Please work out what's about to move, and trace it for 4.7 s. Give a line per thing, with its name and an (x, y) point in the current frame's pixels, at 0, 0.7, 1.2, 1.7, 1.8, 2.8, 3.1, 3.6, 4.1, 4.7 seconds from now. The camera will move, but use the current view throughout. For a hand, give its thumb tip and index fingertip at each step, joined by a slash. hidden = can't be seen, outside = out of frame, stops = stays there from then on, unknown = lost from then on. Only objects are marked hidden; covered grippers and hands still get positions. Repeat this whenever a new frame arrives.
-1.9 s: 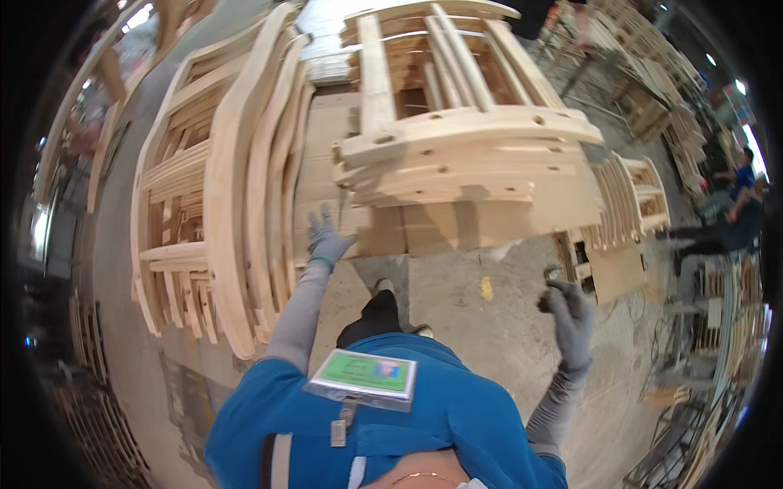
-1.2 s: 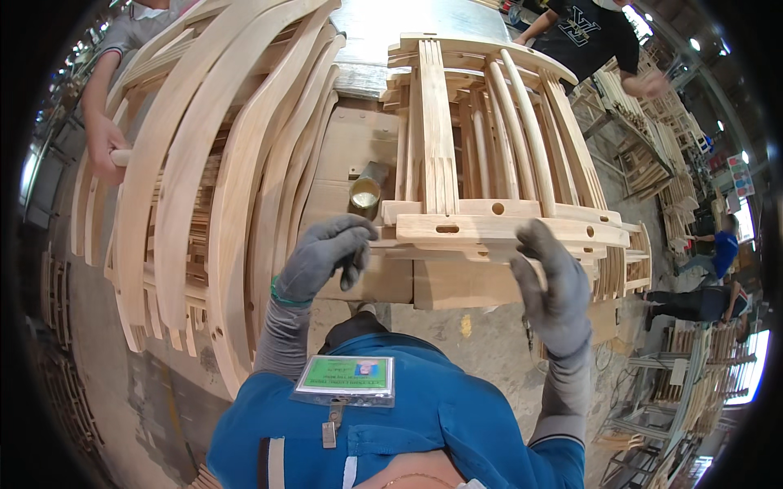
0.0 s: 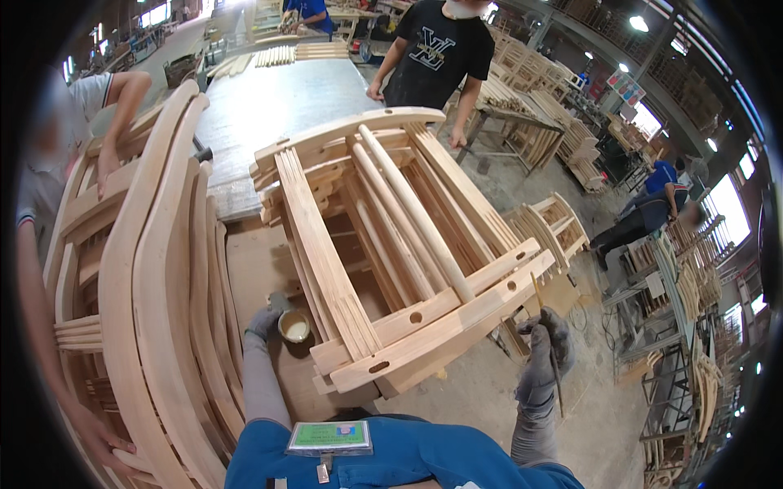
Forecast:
glue cup with flat grey tab: (294, 326) (243, 300) (230, 364) (258, 382) (262, 378) (257, 337) (251, 359) (316, 354) (424, 314) (433, 298)
thin wooden glue stick: (547, 336) (537, 325) (521, 118) hidden hidden hidden hidden (565, 238) (542, 277) (525, 236)
wooden chair side frame with slats and dowel: (398, 220) (398, 220) (398, 220) (397, 228) (401, 228) (403, 225) (414, 229) (409, 219) stops
left hand: (283, 305)/(287, 305) (216, 298)/(233, 278) (203, 379)/(222, 332) (246, 411)/(240, 365) (247, 407)/(244, 356) (233, 367)/(252, 324) (231, 394)/(236, 341) (279, 386)/(303, 321) (385, 307)/(422, 279) (397, 285)/(435, 261)
right hand: (536, 328)/(541, 311) (548, 308)/(532, 281) (537, 124)/(517, 113) (542, 249)/(525, 239) (541, 250)/(525, 238) (545, 248)/(529, 239) (551, 248)/(536, 237) (583, 243)/(574, 233) (523, 296)/(524, 275) (549, 221)/(531, 218)

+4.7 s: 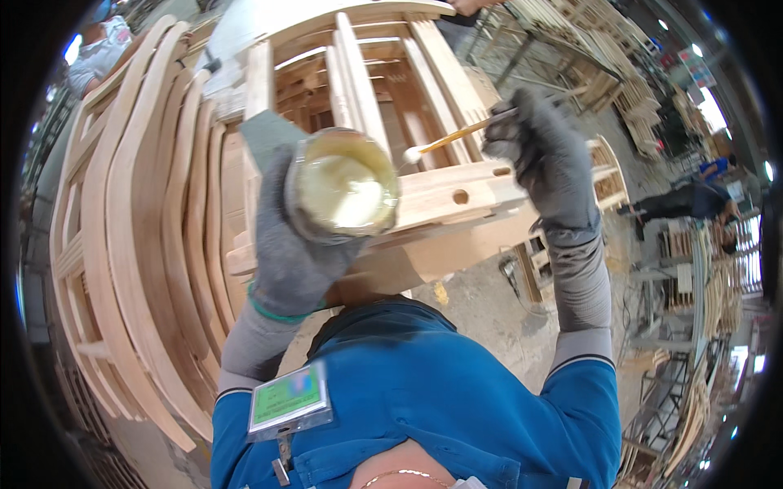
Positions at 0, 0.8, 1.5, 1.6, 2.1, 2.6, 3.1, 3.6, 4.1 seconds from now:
glue cup with flat grey tab: (343, 186) (296, 191) (352, 176) (356, 172) (266, 161) (185, 229) (186, 223) (213, 177) (191, 189)
thin wooden glue stick: (489, 122) (512, 155) (466, 113) (455, 106) outside outside outside (274, 45) (244, 95)
left hand: (277, 160)/(342, 137) (238, 175)/(294, 146) (291, 145)/(348, 132) (294, 144)/(352, 130) (204, 152)/(261, 120) (140, 239)/(172, 205) (142, 232)/(176, 196) (162, 189)/(196, 149) (149, 197)/(183, 155)
right hand: (528, 105)/(504, 99) (477, 178)/(495, 171) (483, 103)/(472, 96) (486, 85)/(466, 89) outside outside outside (280, 47)/(269, 30) (260, 61)/(248, 78)

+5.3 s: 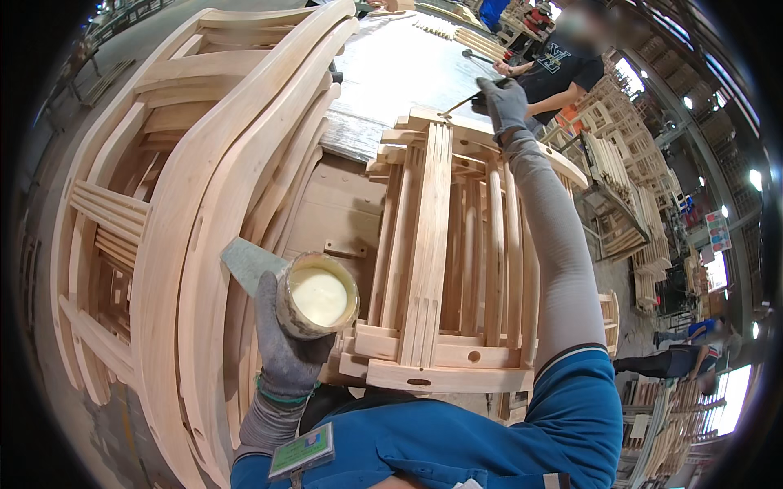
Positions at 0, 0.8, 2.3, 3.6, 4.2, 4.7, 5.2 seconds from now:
glue cup with flat grey tab: (318, 296) (322, 296) (375, 328) (344, 313) (345, 388) (329, 478) outside
thin wooden glue stick: (480, 94) (490, 100) (524, 339) (463, 376) (538, 403) outside (287, 472)
left hand: (263, 283)/(305, 260) (267, 282)/(311, 262) (310, 312)/(364, 284) (280, 305)/(326, 267) (279, 392)/(320, 347) outside/(287, 451) outside/(196, 453)
right hand: (478, 76)/(484, 85) (479, 82)/(483, 89) (558, 336)/(540, 331) (423, 382)/(442, 382) (532, 406)/(540, 396) outside/(453, 484) (320, 480)/(300, 467)

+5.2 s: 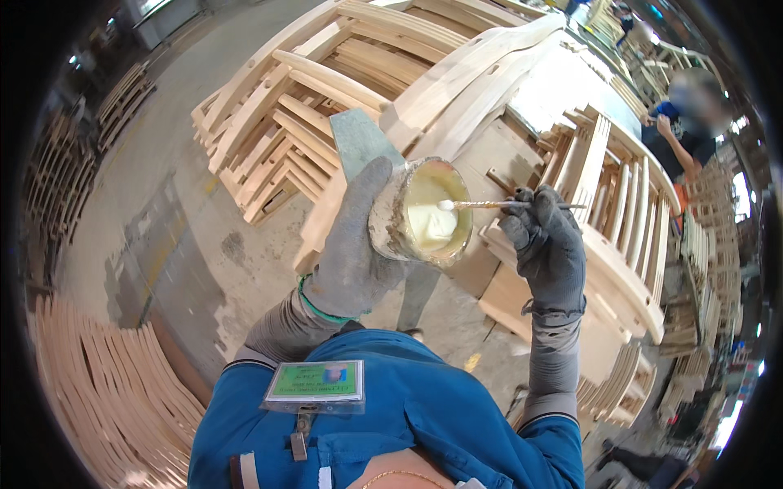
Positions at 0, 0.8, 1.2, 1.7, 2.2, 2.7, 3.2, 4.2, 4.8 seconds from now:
glue cup with flat grey tab: (423, 213) (275, 154) (268, 155) (251, 160) (252, 200) (240, 137) (195, 81) (213, 69) (231, 48)
thin wooden glue stick: (514, 205) (415, 94) (411, 94) (410, 91) (289, 203) (283, 97) (265, 22) (234, 16) (277, 29)
left hand: (395, 196)/(422, 168) (240, 129)/(279, 124) (233, 134)/(269, 128) (218, 145)/(255, 130) (211, 184)/(245, 160) (213, 113)/(248, 108) (174, 76)/(198, 68) (194, 61)/(221, 53) (214, 38)/(243, 31)
right hand: (558, 199)/(539, 193) (385, 94)/(408, 104) (383, 92)/(408, 105) (387, 90)/(408, 94) (279, 207)/(283, 185) (302, 72)/(300, 77) (253, 29)/(266, 29) (229, 23)/(232, 20) (295, 9)/(290, 14)

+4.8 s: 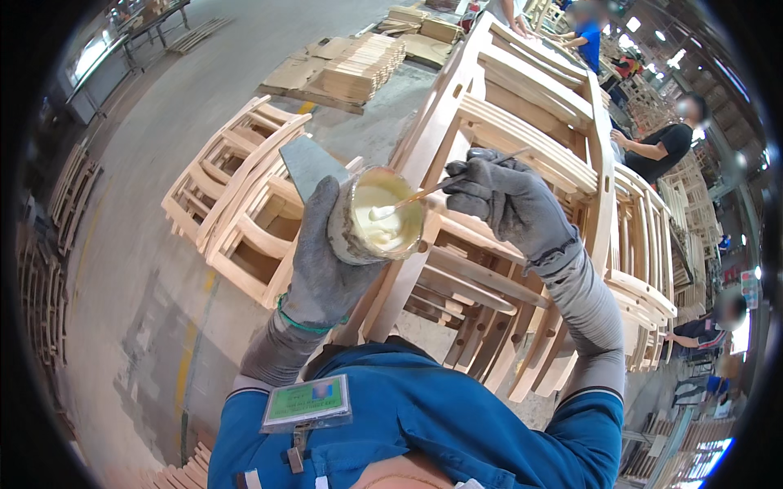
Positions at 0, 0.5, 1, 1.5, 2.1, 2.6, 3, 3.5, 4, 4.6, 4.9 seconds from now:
glue cup with flat grey tab: (378, 215) (341, 186) (338, 187) (342, 177) (403, 191) (413, 195) (345, 167) (324, 169) (303, 188) (482, 335) (612, 409)
thin wooden glue stick: (453, 181) (516, 63) (501, 58) (511, 63) (501, 159) (546, 186) (642, 169) (626, 159) (636, 162) (703, 317) (679, 413)
left hand: (319, 188)/(376, 172) (304, 183)/(331, 148) (327, 195)/(315, 160) (286, 163)/(330, 144) (366, 179)/(390, 153) (385, 176)/(402, 151) (375, 204)/(315, 129) (329, 172)/(305, 142) (285, 181)/(281, 161) (469, 338)/(489, 293) (608, 405)/(620, 386)
right hand: (492, 157)/(470, 155) (518, 49)/(517, 54) (492, 51)/(492, 55) (514, 53)/(510, 52) (538, 151)/(518, 140) (587, 177)/(570, 179) (646, 147)/(649, 156) (618, 149)/(630, 148) (625, 156)/(633, 157) (704, 325)/(706, 314) (683, 418)/(686, 410)

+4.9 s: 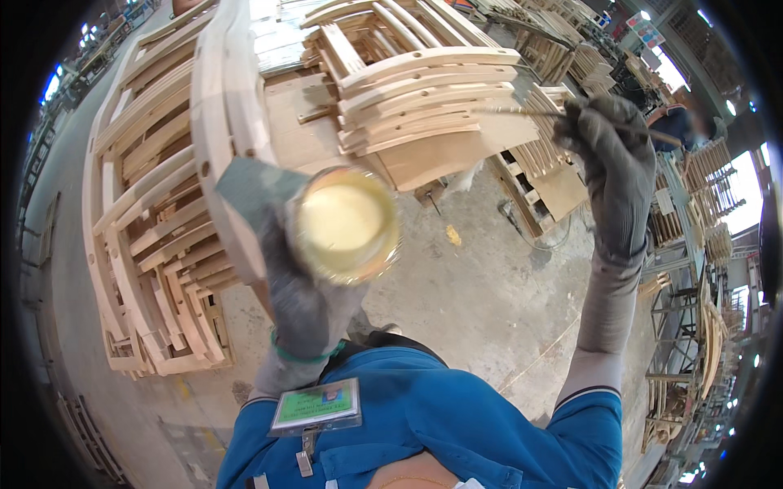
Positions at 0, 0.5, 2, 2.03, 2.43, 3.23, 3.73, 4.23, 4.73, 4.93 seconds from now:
glue cup with flat grey tab: (344, 225) (506, 152) (343, 51) (341, 52) (341, 51) (382, 38) (392, 30) (349, 33) (332, 44) (336, 34)
thin wooden glue stick: (575, 119) (614, 161) (429, 20) (427, 21) (424, 18) (451, 4) (426, 16) outside outside outside
left hand: (283, 232)/(319, 184) (470, 122)/(491, 116) (311, 43)/(322, 41) (309, 44)/(321, 42) (308, 43)/(319, 43) (348, 29)/(365, 25) (361, 24)/(383, 21) (319, 30)/(330, 25) (310, 39)/(307, 46) (331, 31)/(314, 36)
right hand: (597, 120)/(588, 106) (585, 162)/(593, 144) (423, 28)/(426, 29) (420, 30)/(424, 30) (415, 26)/(423, 26) (446, 5)/(444, 3) (437, 6)/(426, 12) outside outside outside

